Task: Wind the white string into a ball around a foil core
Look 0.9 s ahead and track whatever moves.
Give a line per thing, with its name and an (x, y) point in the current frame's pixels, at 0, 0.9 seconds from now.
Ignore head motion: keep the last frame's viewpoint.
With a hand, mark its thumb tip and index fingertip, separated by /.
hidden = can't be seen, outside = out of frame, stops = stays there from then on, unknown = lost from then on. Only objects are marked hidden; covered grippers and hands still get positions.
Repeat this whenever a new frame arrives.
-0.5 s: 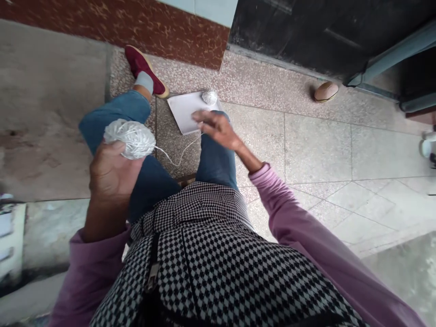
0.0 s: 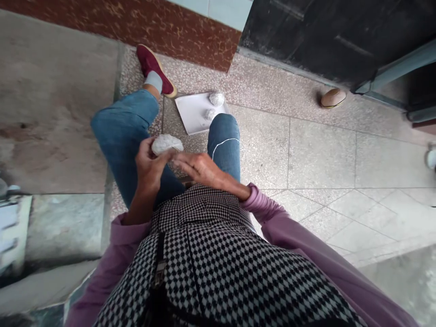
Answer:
large white string ball: (167, 145) (176, 146)
left hand: (174, 145)/(156, 140) (180, 146)/(170, 140)
right hand: (172, 163)/(173, 168) (182, 159)/(189, 167)

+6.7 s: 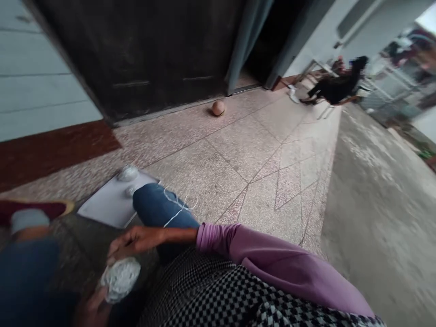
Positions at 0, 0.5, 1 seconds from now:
right hand: (107, 266)/(108, 264) (112, 230)/(138, 223) (120, 243)/(147, 239)

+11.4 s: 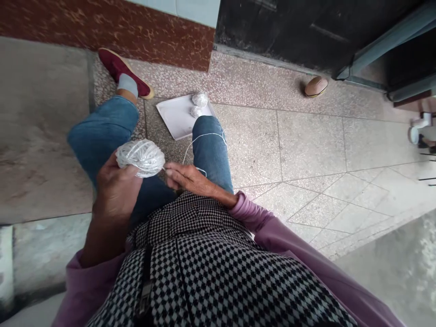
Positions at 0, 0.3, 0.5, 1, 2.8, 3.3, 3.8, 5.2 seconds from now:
large white string ball: (141, 158) (166, 163) (176, 168) (170, 168) (137, 191) (136, 197) hidden (158, 214)
left hand: (147, 163)/(138, 153) (176, 171)/(159, 152) (177, 178)/(170, 158) (177, 177)/(165, 161) (112, 204)/(137, 168) (103, 212)/(140, 172) unknown
right hand: (142, 175)/(138, 179) (175, 153)/(174, 169) (169, 147)/(187, 159) (176, 168)/(182, 180) unknown

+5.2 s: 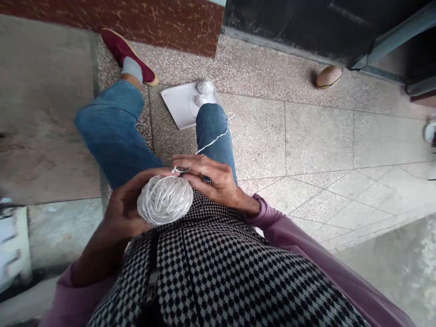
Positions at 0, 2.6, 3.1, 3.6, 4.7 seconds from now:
large white string ball: (165, 199) hidden hidden (47, 146) (178, 160)
right hand: (178, 181)/(164, 172) (286, 120)/(291, 126) (247, 121)/(245, 119) (229, 131)/(229, 133) (165, 133)/(181, 145)

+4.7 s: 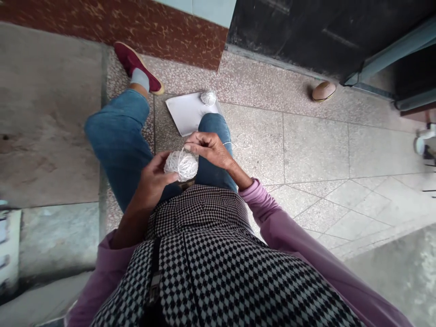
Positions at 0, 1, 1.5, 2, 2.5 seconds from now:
large white string ball: (181, 165) (183, 164) (173, 161) (182, 166) (174, 161)
right hand: (171, 140)/(184, 151) (174, 147)/(193, 155) (174, 167)/(192, 175) (174, 164)/(191, 166) (171, 168)/(192, 175)

